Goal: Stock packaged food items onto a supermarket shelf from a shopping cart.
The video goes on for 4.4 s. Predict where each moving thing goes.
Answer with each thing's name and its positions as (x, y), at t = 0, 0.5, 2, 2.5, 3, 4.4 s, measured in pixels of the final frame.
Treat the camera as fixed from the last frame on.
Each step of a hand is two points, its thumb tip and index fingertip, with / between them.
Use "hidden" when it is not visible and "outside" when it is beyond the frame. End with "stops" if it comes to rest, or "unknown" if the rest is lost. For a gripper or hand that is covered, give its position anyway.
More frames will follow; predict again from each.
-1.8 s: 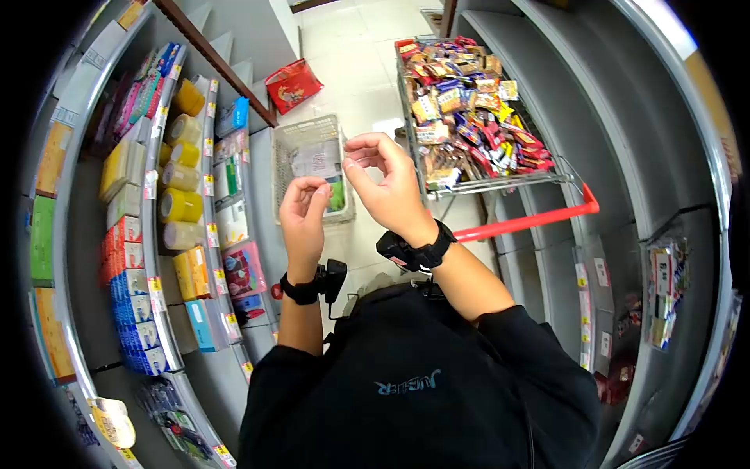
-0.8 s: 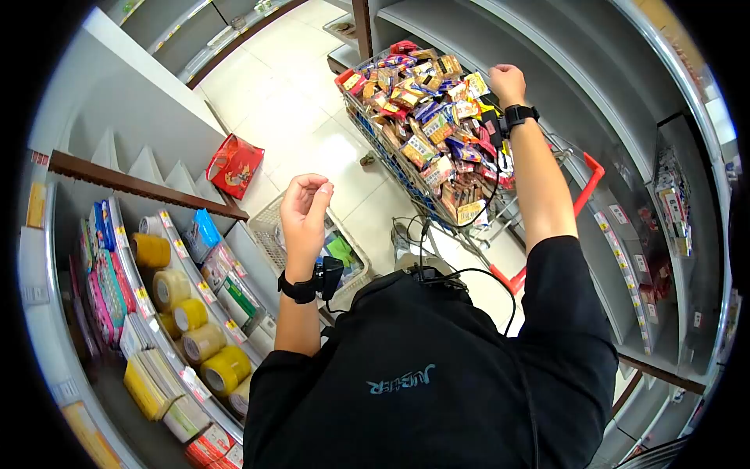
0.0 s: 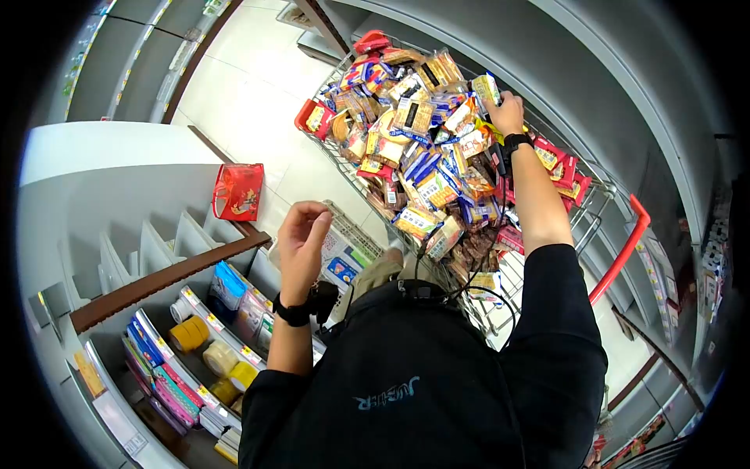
stack of white and blue cracker packets: (486, 90) (480, 159) (441, 227) (427, 178) (409, 165) (441, 175)
left hand: (327, 212)/(326, 208) (458, 230)/(447, 128) (432, 199)/(472, 197) (432, 222)/(444, 145) (417, 206)/(415, 129) (417, 169)/(426, 140)
right hand: (484, 97)/(501, 93) (505, 171)/(493, 163) (464, 232)/(471, 203) (492, 170)/(496, 164) (519, 196)/(530, 202) (473, 177)/(455, 156)

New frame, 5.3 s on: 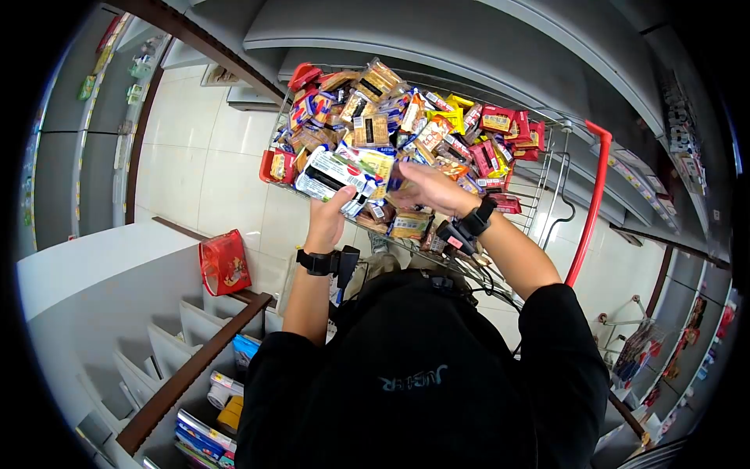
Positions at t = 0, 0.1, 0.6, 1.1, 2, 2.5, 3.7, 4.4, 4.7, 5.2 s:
stack of white and blue cracker packets: (336, 179) (345, 182) (348, 199) (348, 196) (373, 191) (357, 191) (407, 210) (604, 366) (625, 372) (670, 311)
small bunch of white and blue cracker packets: hidden hidden hidden hidden hidden hidden (461, 184) (619, 347) (636, 358) (683, 300)
left hand: (349, 185)/(342, 162) (355, 192)/(351, 165) (356, 217)/(350, 174) (358, 219)/(334, 165) (380, 216)/(376, 169) (358, 215)/(351, 168) (399, 241)/(425, 187) (594, 384)/(611, 358) (619, 386)/(632, 363) (665, 325)/(675, 302)
right hand: (402, 164)/(390, 168) (395, 164)/(382, 170) (406, 138)/(403, 130) (431, 132)/(438, 134) (422, 174)/(427, 170) (417, 110)/(418, 106) (478, 178)/(467, 163) (614, 357)/(619, 342) (632, 366)/(637, 356) (678, 311)/(685, 297)

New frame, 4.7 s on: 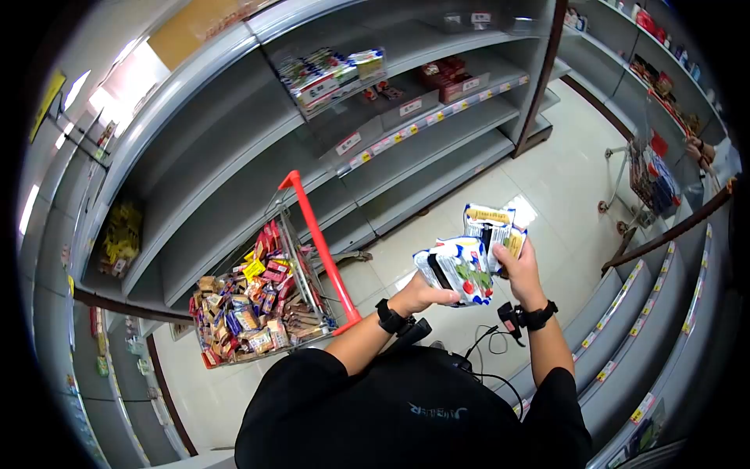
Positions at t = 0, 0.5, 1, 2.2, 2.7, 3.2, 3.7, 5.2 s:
stack of white and blue cracker packets: (455, 271) (442, 151) (377, 90) (341, 83) (342, 86) (338, 73) (327, 42) (395, 22)
small bunch of white and blue cracker packets: (493, 231) (463, 117) (357, 24) (344, 44) (343, 47) (350, 55) hidden (357, 56)
left hand: (459, 294)/(468, 248) (446, 167)/(449, 135) (388, 95)/(377, 78) (351, 87)/(334, 75) (352, 89)/(334, 79) (352, 79)/(328, 68) (339, 41)/(322, 39) (348, 41)/(341, 44)
right hand: (496, 243)/(500, 224) (466, 128)/(468, 107) (366, 31)/(357, 13) (349, 39)/(341, 32) (353, 42)/(338, 42) (356, 52)/(346, 53) (349, 37)/(333, 32) (399, 18)/(387, 19)

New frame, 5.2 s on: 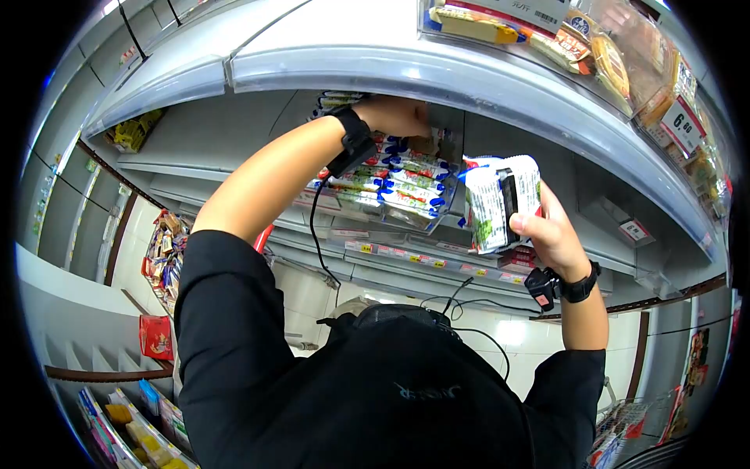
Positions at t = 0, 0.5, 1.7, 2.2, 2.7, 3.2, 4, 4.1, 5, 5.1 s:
stack of white and blue cracker packets: (502, 203) (512, 214) (478, 175) (406, 136) (410, 118) (423, 127) (423, 133) (424, 130) (431, 133) (431, 133)
left hand: (429, 132)/(421, 122) (444, 147)/(451, 135) (439, 96)/(445, 103) (379, 173)/(408, 97) (394, 120)/(400, 93) (421, 117)/(427, 92) (429, 121)/(435, 101) (425, 118)/(432, 98) (428, 129)/(435, 111) (427, 129)/(436, 114)
right hand: (510, 214)/(502, 172) (524, 217)/(518, 174) (474, 192)/(512, 134) (391, 158)/(409, 99) (403, 108)/(407, 97) (437, 112)/(444, 98) (435, 125)/(439, 108) (438, 124)/(440, 107) (445, 124)/(451, 107) (447, 127)/(456, 110)

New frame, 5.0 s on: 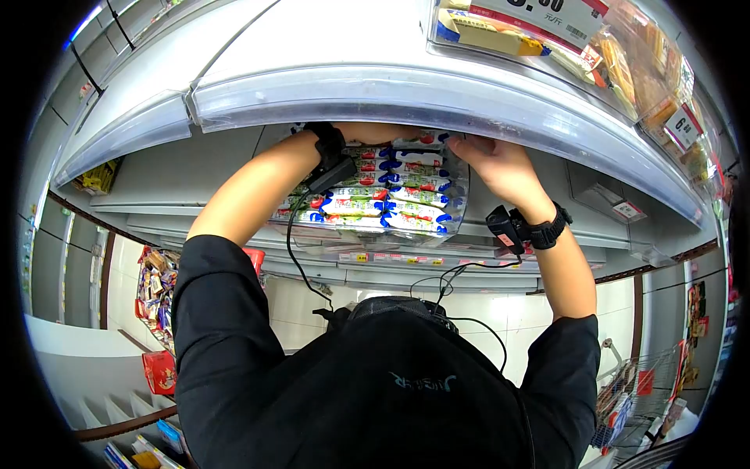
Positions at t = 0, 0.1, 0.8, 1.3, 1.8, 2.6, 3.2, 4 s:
left hand: (424, 140)/(429, 118) (421, 138)/(428, 120) (385, 215)/(417, 155) (391, 219)/(415, 159) (371, 217)/(390, 160) (364, 211)/(366, 188) (244, 327)/(243, 314) outside
right hand: (451, 140)/(453, 118) (453, 145)/(458, 120) (441, 219)/(443, 202) (434, 216)/(439, 203) (417, 218)/(418, 193) (402, 219)/(425, 210) (329, 311)/(326, 308) outside/(190, 465)

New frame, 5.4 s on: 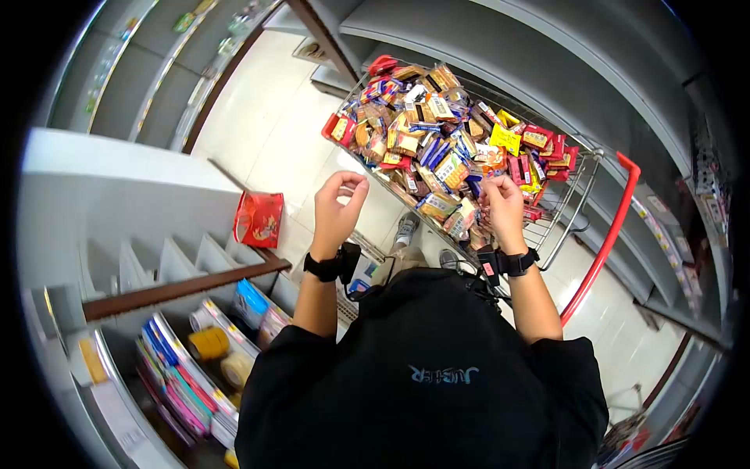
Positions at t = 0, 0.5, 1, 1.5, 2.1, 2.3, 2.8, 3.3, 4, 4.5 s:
white and yellow cracker packet: hidden hidden hidden hidden hidden hidden hidden hidden (454, 147) (466, 157)
left hand: (364, 180)/(363, 177) (342, 122)/(343, 125) (316, 116)/(319, 115) (385, 140)/(388, 136) (432, 144)/(423, 103) (427, 137)/(424, 100) (390, 129)/(385, 99) (437, 131)/(440, 123) (440, 142)/(446, 141) (427, 86)/(422, 73)
right hand: (484, 176)/(485, 185) (480, 157)/(479, 172) (470, 162)/(471, 173) (491, 198)/(498, 201) (496, 203)/(512, 204) (492, 206)/(507, 204) (475, 183)/(486, 181) (478, 197)/(487, 196) (446, 155)/(468, 143) (466, 158)/(474, 156)

